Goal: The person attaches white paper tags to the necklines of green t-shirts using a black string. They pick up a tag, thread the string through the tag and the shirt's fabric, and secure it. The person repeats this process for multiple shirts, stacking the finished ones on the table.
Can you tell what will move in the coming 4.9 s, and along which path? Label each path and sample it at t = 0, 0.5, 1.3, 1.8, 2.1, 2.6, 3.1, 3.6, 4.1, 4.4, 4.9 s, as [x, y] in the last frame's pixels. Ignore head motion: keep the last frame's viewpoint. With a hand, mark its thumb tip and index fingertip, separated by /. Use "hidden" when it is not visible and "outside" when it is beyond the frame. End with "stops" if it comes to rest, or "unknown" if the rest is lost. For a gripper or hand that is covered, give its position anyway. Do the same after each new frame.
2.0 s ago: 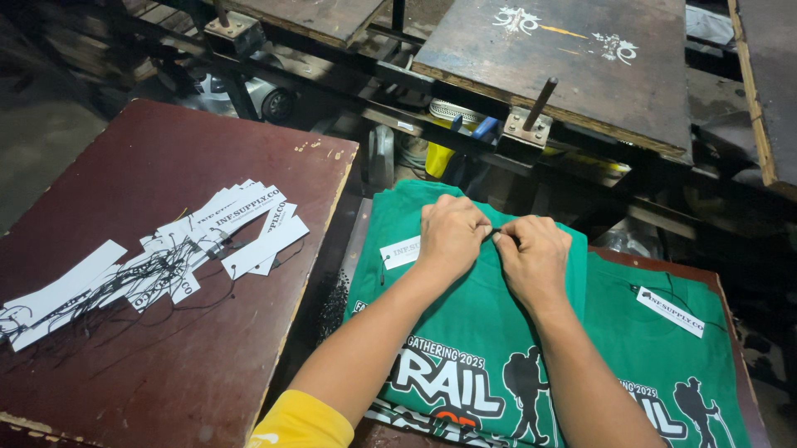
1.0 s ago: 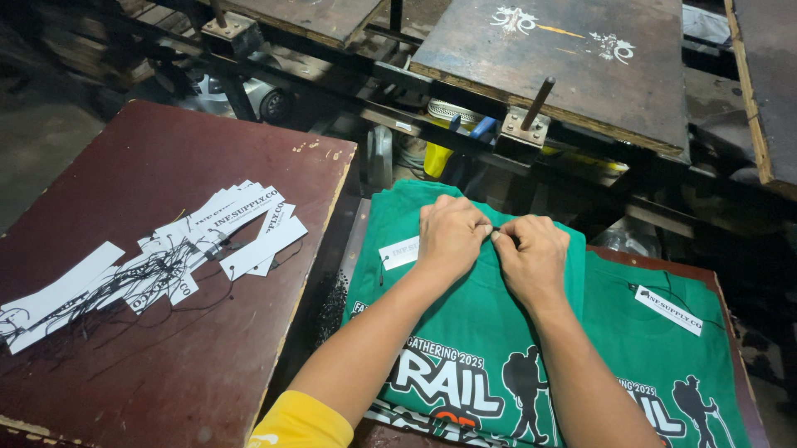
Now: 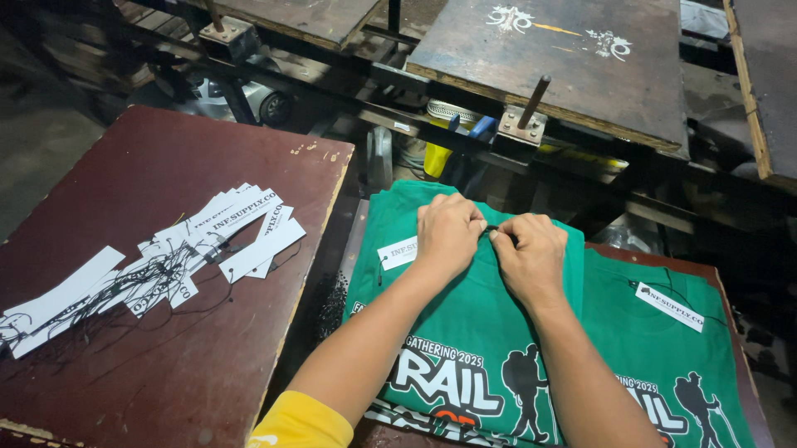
white paper tag with black string: [406, 250] [405, 250] [406, 250] [406, 250] [407, 250] [409, 251] [431, 243] [447, 211] [462, 260] [478, 245] [477, 242]
left hand: [480, 224]/[478, 226] [478, 219]/[479, 222] [488, 226]/[483, 229] [484, 220]/[481, 222] [485, 229]/[479, 230] [491, 227]/[484, 228] [458, 266]/[450, 252] [484, 211]/[477, 206] [474, 194]/[473, 201] [488, 195]/[487, 201] [488, 264]/[481, 229]
right hand: [494, 233]/[501, 240] [496, 234]/[502, 239] [499, 236]/[505, 226] [498, 234]/[504, 225] [499, 234]/[505, 223] [499, 228]/[498, 230] [509, 228]/[508, 228] [515, 229]/[513, 226] [570, 230]/[564, 227] [602, 247]/[597, 245] [607, 273]/[602, 272]

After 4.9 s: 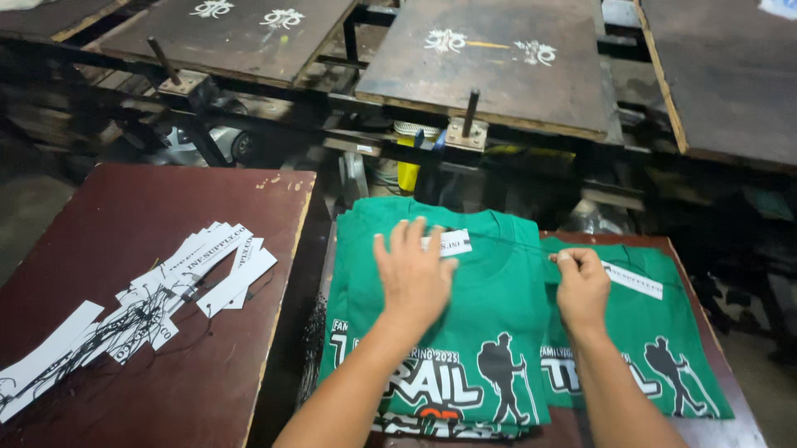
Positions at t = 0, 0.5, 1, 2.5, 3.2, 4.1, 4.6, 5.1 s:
green printed t-shirt: [448, 317] [448, 317] [448, 317] [449, 308] [465, 295] [552, 288] [645, 323] [653, 326]
white paper tag with black string: [441, 245] [421, 229] [423, 238] [417, 244] [422, 236] [476, 228] [581, 268] [579, 268]
left hand: [451, 264]/[439, 232] [406, 239]/[397, 214] [432, 369]/[421, 329] [469, 393]/[470, 358] [476, 384]/[485, 340] [494, 373]/[513, 349] [610, 395]/[622, 367] [623, 418]/[639, 380]
right hand: [564, 256]/[560, 256] [558, 272]/[555, 271] [575, 285]/[572, 279] [580, 318]/[566, 304] [554, 364]/[525, 372] [593, 239]/[610, 196] [676, 290]/[681, 259] [681, 286]/[677, 264]

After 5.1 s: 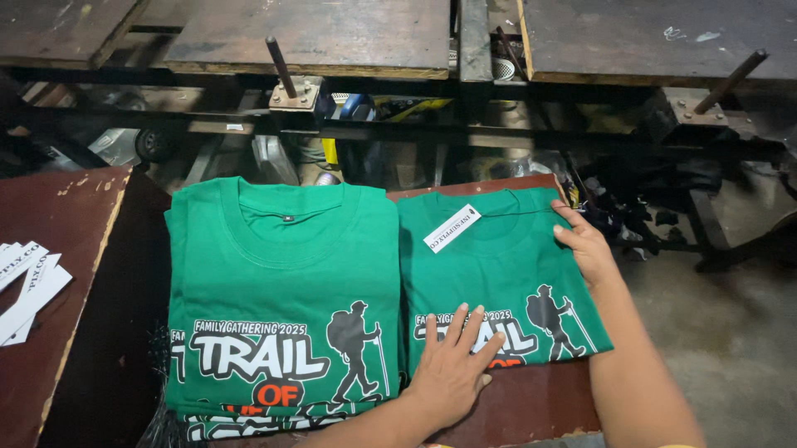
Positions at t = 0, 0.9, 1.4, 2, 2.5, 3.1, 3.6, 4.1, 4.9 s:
green printed t-shirt: [502, 281] [350, 288] stops
white paper tag with black string: [22, 311] [22, 311] [22, 311] [11, 312] [12, 318] [5, 278] outside [204, 197] [233, 213]
left hand: [489, 377]/[501, 336] [332, 352]/[315, 306] outside outside outside outside outside [156, 207]/[169, 208] [212, 242]/[219, 247]
right hand: [555, 229]/[554, 205] [449, 211]/[452, 184] [118, 293]/[82, 268] [23, 303]/outside [20, 298]/[32, 296] [37, 255]/[42, 261] [22, 236]/[6, 229] [210, 220]/[205, 213] [290, 285]/[280, 271]

